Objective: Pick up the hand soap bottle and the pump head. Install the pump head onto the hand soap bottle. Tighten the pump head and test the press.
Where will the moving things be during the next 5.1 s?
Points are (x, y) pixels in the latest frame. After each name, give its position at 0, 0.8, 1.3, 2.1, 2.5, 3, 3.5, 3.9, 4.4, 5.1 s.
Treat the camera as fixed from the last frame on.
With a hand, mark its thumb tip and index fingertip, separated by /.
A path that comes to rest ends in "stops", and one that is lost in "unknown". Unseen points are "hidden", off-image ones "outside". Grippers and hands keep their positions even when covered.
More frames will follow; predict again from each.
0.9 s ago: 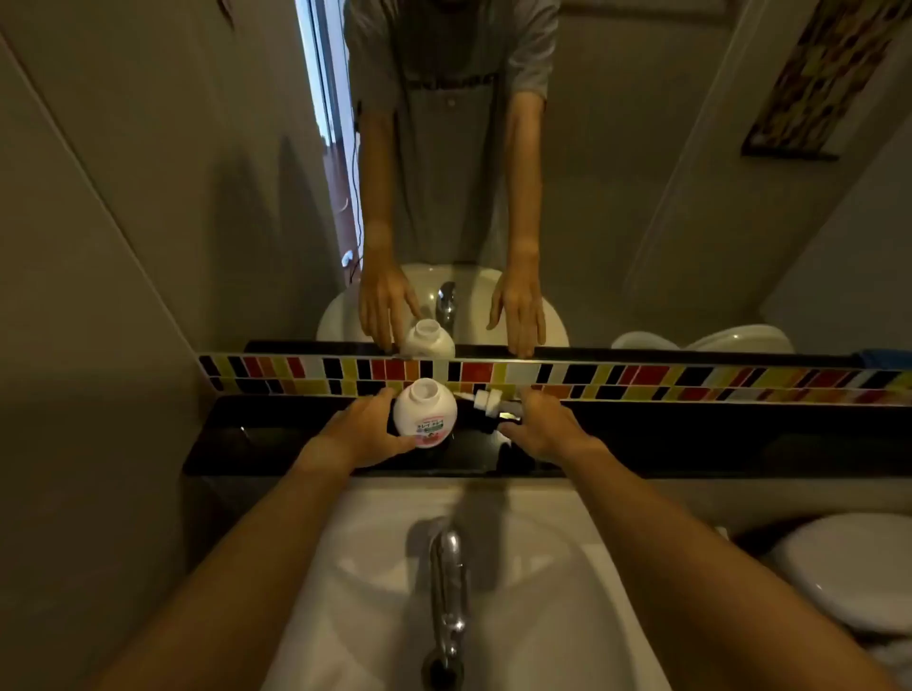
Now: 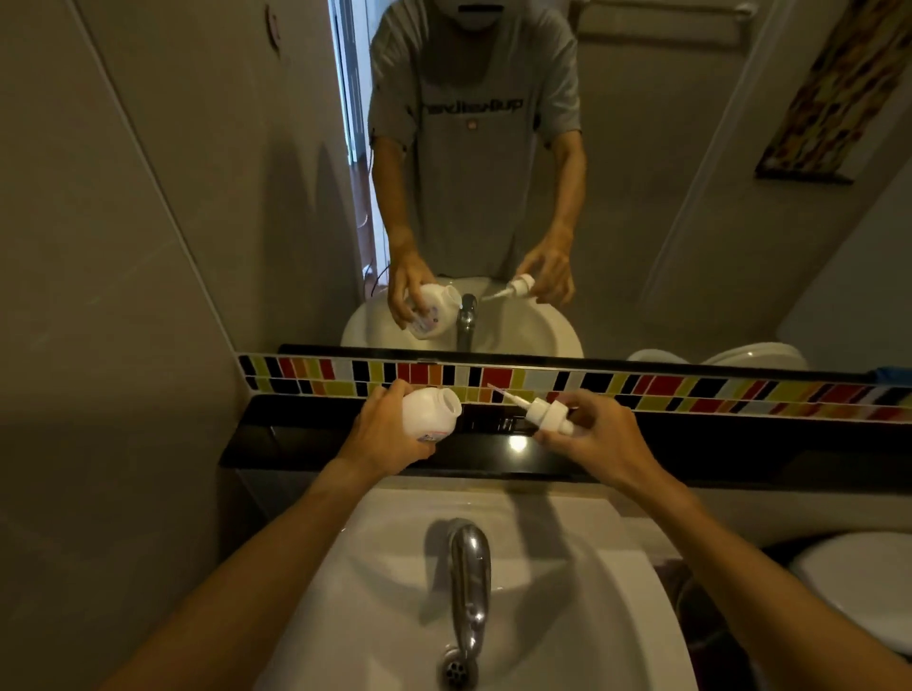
white hand soap bottle: (428, 413) (487, 477) (483, 492) (495, 402) (491, 399) (485, 396) (484, 396) (497, 404) (490, 402) (480, 400)
white pump head: (550, 416) (535, 472) (536, 403) (532, 313) (525, 307) (513, 301) (513, 298) (532, 301) (512, 298) (498, 303)
left hand: (437, 452)/(417, 396) (503, 518)/(499, 439) (506, 526)/(490, 453) (524, 418)/(499, 374) (519, 409)/(497, 369) (512, 400)/(489, 363) (512, 400)/(491, 364) (527, 401)/(509, 375) (519, 403)/(493, 370) (503, 402)/(481, 371)
right hand: (538, 440)/(547, 404) (524, 508)/(521, 460) (575, 449)/(520, 410) (489, 334)/(497, 328) (486, 332)/(502, 315) (502, 351)/(487, 320) (486, 329)/(478, 324) (494, 324)/(485, 329) (487, 331)/(477, 323) (549, 249)/(497, 266)

